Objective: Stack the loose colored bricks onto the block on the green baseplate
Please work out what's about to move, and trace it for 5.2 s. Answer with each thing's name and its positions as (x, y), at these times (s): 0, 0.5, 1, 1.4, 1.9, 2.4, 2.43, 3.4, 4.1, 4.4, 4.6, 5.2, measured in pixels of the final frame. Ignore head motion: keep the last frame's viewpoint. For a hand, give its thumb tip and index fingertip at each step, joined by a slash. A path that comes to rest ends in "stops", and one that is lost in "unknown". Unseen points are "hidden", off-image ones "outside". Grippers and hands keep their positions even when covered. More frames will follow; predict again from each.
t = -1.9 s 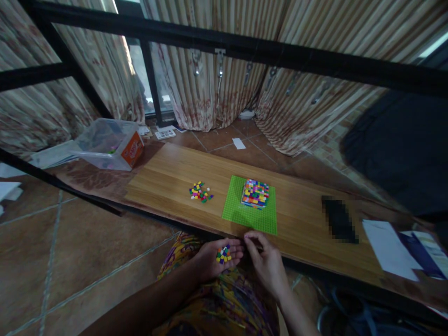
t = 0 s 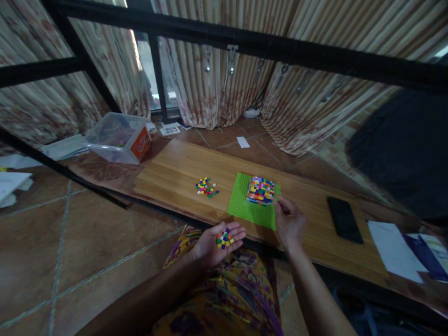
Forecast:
handful of small colored bricks: (225, 239) (225, 242) (225, 252) (222, 252) (224, 251) (222, 253) (223, 252) (224, 250) (227, 245) (226, 247) (225, 246) (224, 253)
left hand: (226, 224)/(237, 225) (226, 223)/(238, 224) (232, 236)/(240, 242) (231, 235)/(237, 242) (231, 237)/(237, 242) (231, 237)/(237, 242) (231, 236)/(237, 242) (231, 236)/(238, 241) (224, 223)/(242, 227) (225, 223)/(242, 227) (228, 227)/(241, 230) (235, 244)/(240, 246)
right hand: (274, 203)/(272, 200) (234, 245)/(229, 240) (271, 211)/(267, 210) (271, 197)/(266, 196) (271, 196)/(268, 198) (272, 202)/(266, 197) (273, 202)/(266, 197) (277, 202)/(271, 195) (237, 247)/(232, 237) (235, 246)/(230, 243) (240, 243)/(236, 242) (273, 201)/(267, 200)

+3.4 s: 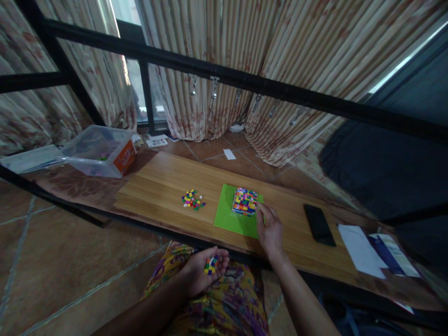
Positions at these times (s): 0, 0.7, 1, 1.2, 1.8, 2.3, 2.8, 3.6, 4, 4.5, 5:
left hand: (218, 249)/(225, 253) (211, 235)/(228, 239) (212, 236)/(228, 239) (215, 240)/(227, 242) (222, 258)/(227, 259) (221, 257)/(226, 260) (221, 256)/(226, 260) (216, 245)/(225, 249) (214, 241)/(227, 247) (220, 248)/(224, 253) (224, 255)/(225, 256)
right hand: (260, 212)/(255, 206) (224, 260)/(219, 250) (222, 259)/(217, 256) (227, 256)/(223, 255) (257, 212)/(252, 210) (252, 207)/(249, 208) (253, 210)/(249, 207) (255, 223)/(251, 216) (223, 260)/(216, 252) (224, 256)/(220, 252) (228, 253)/(222, 252)

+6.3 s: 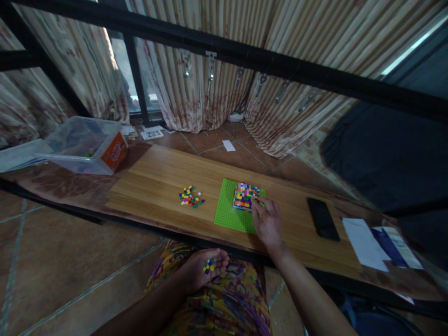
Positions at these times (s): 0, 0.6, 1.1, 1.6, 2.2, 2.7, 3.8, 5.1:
handful of small colored bricks: (209, 266) (208, 263) (211, 257) (211, 260) hidden hidden hidden hidden
small blue brick: hidden hidden hidden hidden (222, 250) (222, 256) (248, 201) hidden
left hand: (220, 250)/(224, 254) (216, 244)/(223, 249) (207, 230)/(226, 236) (214, 239)/(223, 242) (222, 245)/(220, 258) (226, 249)/(222, 260) (221, 249)/(219, 258) (224, 250)/(222, 256)
right hand: (254, 207)/(250, 202) (260, 211)/(259, 201) (225, 257)/(217, 247) (223, 257)/(216, 253) (228, 253)/(222, 250) (224, 256)/(218, 258) (249, 201)/(249, 200) (222, 254)/(216, 247)

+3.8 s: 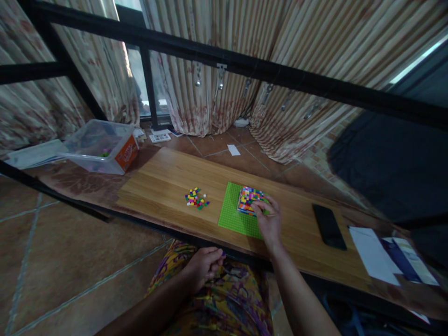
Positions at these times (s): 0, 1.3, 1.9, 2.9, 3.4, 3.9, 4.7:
right hand: (254, 205)/(253, 204) (226, 256)/(220, 248) (228, 256)/(222, 259) (231, 253)/(227, 248) (254, 218)/(251, 214) (252, 206)/(251, 204) (254, 205)/(253, 203)

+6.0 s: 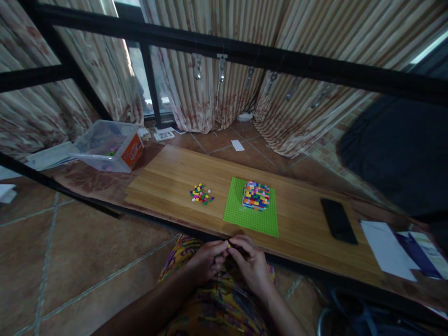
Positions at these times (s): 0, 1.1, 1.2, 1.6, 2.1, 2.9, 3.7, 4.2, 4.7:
handful of small colored bricks: hidden (215, 257) (215, 256) (215, 255) (211, 246) (215, 247) (214, 254) stops
small yellow brick: (228, 245) (254, 199) (254, 198) (254, 198) hidden hidden hidden hidden hidden
left hand: (229, 243)/(228, 250) (225, 243)/(226, 253) (225, 243)/(226, 254) (224, 245)/(226, 253) (213, 230)/(223, 231) (212, 226)/(229, 226) (221, 237)/(228, 240) stops
right hand: (231, 249)/(227, 241) (256, 199)/(254, 197) (256, 198)/(255, 197) (255, 197)/(255, 197) (257, 204)/(257, 200) (223, 252)/(219, 252) (256, 200)/(254, 198) (254, 198)/(253, 197) (254, 196)/(253, 196)

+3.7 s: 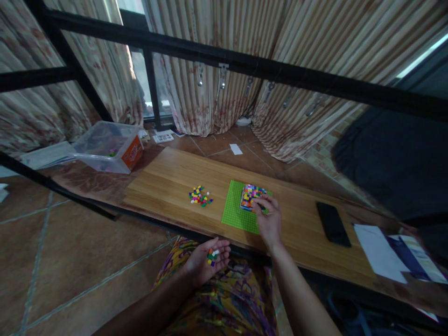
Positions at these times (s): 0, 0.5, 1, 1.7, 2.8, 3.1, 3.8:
small white brick: (216, 252) (216, 252) (216, 252) (218, 252) (247, 199) (247, 199) hidden
left hand: (220, 239)/(227, 242) (219, 240)/(226, 243) (220, 239)/(227, 243) (212, 231)/(228, 235) stops
right hand: (255, 203)/(253, 201) (253, 201)/(252, 200) (253, 199)/(251, 199) (221, 254)/(214, 251) (250, 201)/(244, 201) (248, 200)/(244, 200) (251, 195)/(250, 192)

